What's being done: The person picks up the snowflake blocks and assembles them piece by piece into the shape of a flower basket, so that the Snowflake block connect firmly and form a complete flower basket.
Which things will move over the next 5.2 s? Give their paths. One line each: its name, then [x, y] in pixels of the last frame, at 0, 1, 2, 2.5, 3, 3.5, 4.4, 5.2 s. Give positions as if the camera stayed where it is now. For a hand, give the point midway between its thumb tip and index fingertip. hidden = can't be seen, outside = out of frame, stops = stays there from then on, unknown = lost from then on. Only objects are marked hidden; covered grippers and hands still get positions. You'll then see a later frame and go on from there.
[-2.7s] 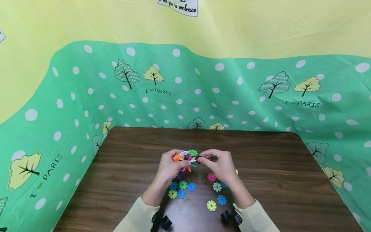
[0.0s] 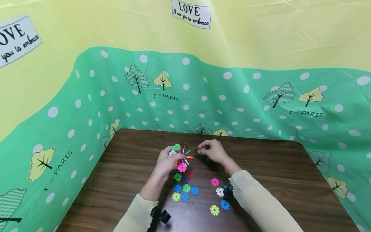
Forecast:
multicolored snowflake block assembly: [181, 157] [188, 164] [190, 166] [188, 164] [176, 154] [176, 155] [185, 159] [190, 163]
brown snowflake block: [184, 146] [191, 153] [195, 155] [193, 153] [179, 143] [179, 143] [182, 148] [186, 153]
brown snowflake block: [198, 150] [204, 162] [203, 160] [200, 158] [187, 147] [187, 148] [191, 148] [196, 151]
white snowflake block: hidden hidden hidden hidden [183, 167] [184, 166] [198, 154] [203, 156]
left hand: [188, 152] [195, 160] [198, 162] [195, 159] [183, 151] [183, 151] [190, 156] [196, 160]
right hand: [204, 151] [211, 162] [210, 162] [209, 161] [191, 162] [189, 169] [204, 155] [211, 157]

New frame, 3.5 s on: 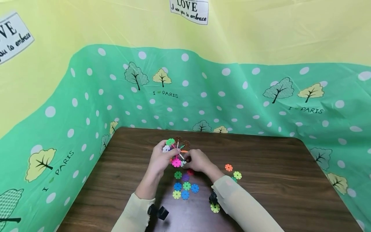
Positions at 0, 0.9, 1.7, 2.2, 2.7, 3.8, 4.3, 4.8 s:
multicolored snowflake block assembly: [176, 151] [184, 155] [190, 159] [189, 160] [190, 158] stops
brown snowflake block: [179, 140] [181, 145] [186, 150] [185, 151] hidden hidden hidden hidden
brown snowflake block: [186, 144] [190, 145] [195, 148] [194, 150] hidden hidden hidden hidden
white snowflake block: [184, 163] [197, 150] [202, 153] [201, 154] [204, 152] stops
left hand: [183, 148] [189, 153] [196, 156] [196, 157] [197, 154] [197, 153] stops
right hand: [189, 165] [204, 151] [210, 153] [207, 155] [210, 153] stops

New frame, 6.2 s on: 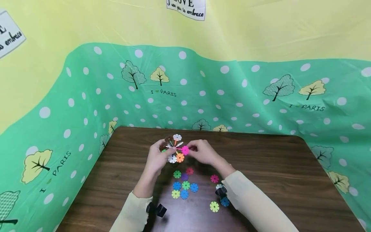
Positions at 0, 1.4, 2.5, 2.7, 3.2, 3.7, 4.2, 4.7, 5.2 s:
multicolored snowflake block assembly: [175, 149] [183, 153] [189, 160] [189, 160] [185, 156] [181, 153] [183, 155] [184, 156] [186, 158]
brown snowflake block: [168, 140] [175, 145] hidden hidden [177, 148] [173, 145] hidden hidden hidden
white snowflake block: [177, 137] [183, 142] [191, 148] [191, 149] [187, 145] [182, 140] [185, 143] [186, 144] [189, 146]
red snowflake block: [190, 171] [190, 171] [190, 171] [190, 171] [190, 171] [190, 171] [192, 170] [196, 156] [201, 154]
left hand: [179, 146] [188, 151] [195, 157] [195, 156] [191, 152] [185, 152] [189, 152] [191, 153] [194, 155]
right hand: [191, 152] [205, 147] [205, 153] [203, 154] [204, 150] [196, 171] [197, 174] [204, 156] [209, 152]

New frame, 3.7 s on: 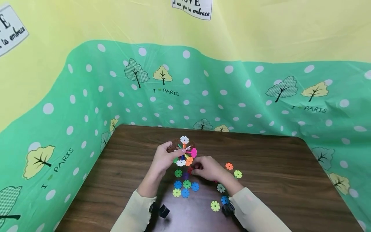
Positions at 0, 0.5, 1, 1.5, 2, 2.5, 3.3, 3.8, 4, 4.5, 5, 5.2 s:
multicolored snowflake block assembly: [184, 152] [185, 155] [186, 156] [189, 158] [188, 160] [189, 163] [185, 156] [182, 153] [177, 150] stops
brown snowflake block: [176, 144] hidden hidden hidden [183, 149] [184, 147] [187, 143] [188, 142] [184, 139] [185, 141] stops
white snowflake block: [184, 140] [187, 142] [189, 144] [191, 145] [190, 148] [192, 152] [194, 146] [194, 150] [189, 147] [190, 150] stops
red snowflake block: [191, 170] [193, 170] [199, 156] [204, 154] [202, 156] [203, 157] [201, 155] [195, 159] [190, 157] [190, 159] stops
green snowflake block: [178, 173] [178, 173] [178, 173] [178, 173] [178, 173] [178, 173] [178, 173] [178, 173] [178, 173] [178, 173] [185, 167] [195, 156]
left hand: [187, 151] [191, 151] [193, 153] [196, 155] [197, 156] [199, 158] [193, 149] [188, 147] [185, 146] [185, 146] [188, 148] [189, 148]
right hand: [197, 171] [198, 173] [206, 156] [212, 152] [208, 154] [208, 155] [207, 154] [201, 159] [195, 164] [184, 170] [192, 165] [201, 158]

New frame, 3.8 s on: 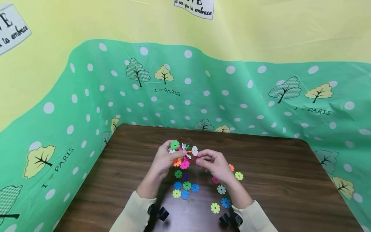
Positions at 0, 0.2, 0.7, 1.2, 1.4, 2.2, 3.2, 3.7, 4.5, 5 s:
red snowflake block: [195, 159] [190, 157] [190, 159] [190, 162] [190, 162] [193, 165] [195, 165] [196, 166] [198, 167] [193, 164]
green snowflake block: [178, 173] [178, 173] [178, 173] [186, 167] [195, 156] [200, 156] [200, 156] [202, 158] [202, 158] [199, 158]
left hand: [188, 147] [185, 146] [185, 146] [188, 148] [189, 148] [193, 151] [195, 153] [197, 154] [198, 155] [190, 147]
right hand: [202, 160] [196, 165] [184, 170] [192, 166] [201, 158] [207, 155] [206, 156] stops

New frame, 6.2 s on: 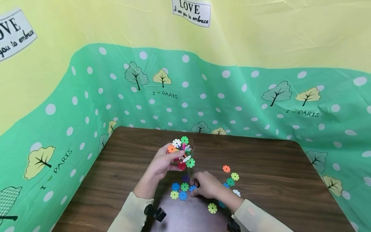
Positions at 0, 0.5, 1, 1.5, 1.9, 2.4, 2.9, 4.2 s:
blue snowflake block: [193, 189] [200, 162] [200, 155] [200, 160] [200, 157] [198, 157] [196, 164] [194, 166]
right hand: [197, 192] [205, 163] [206, 157] [204, 160] [204, 160] [204, 160] [202, 166] [234, 169]

